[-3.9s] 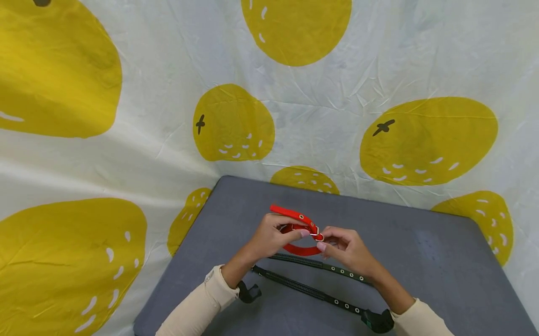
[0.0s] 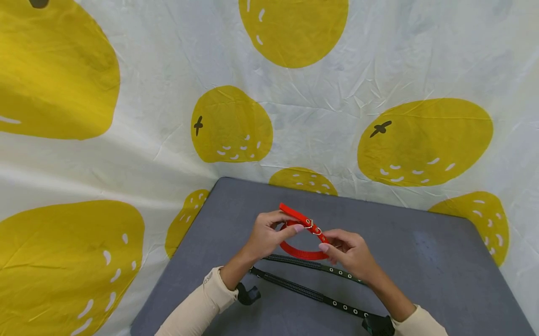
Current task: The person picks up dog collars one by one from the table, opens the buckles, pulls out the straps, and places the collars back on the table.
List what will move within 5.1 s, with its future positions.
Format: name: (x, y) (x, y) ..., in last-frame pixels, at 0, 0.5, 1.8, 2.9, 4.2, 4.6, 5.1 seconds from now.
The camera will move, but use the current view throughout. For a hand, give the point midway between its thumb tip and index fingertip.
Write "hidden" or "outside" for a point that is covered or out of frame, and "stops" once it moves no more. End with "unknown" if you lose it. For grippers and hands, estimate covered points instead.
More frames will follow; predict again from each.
red dog collar: (305, 256) (306, 256) (311, 253) (316, 252) (320, 250) stops
left hand: (307, 227) (307, 227) (302, 222) (298, 218) (288, 210) (286, 209) (283, 209)
right hand: (327, 247) (328, 247) (330, 247) (336, 247) stops

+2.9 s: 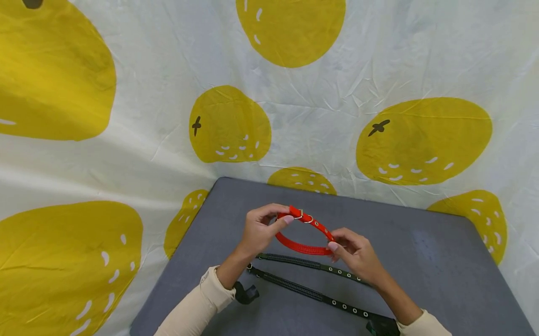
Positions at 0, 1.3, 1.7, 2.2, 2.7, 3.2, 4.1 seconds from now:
red dog collar: (315, 251) (318, 249) (320, 249) (320, 250) (324, 244) (323, 239) (323, 236)
left hand: (296, 217) (286, 209) (284, 209) (281, 208) (279, 206) (274, 203) (272, 210)
right hand: (335, 246) (338, 246) (339, 247) (339, 248) (346, 237) (352, 232) (364, 231)

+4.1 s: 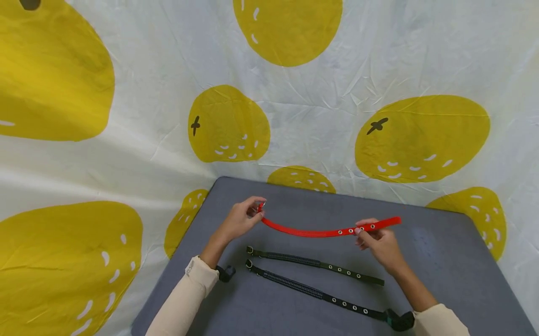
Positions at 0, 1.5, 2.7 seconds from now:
left hand: (271, 209) (270, 224) (266, 225)
right hand: (363, 230) (375, 238) (383, 245)

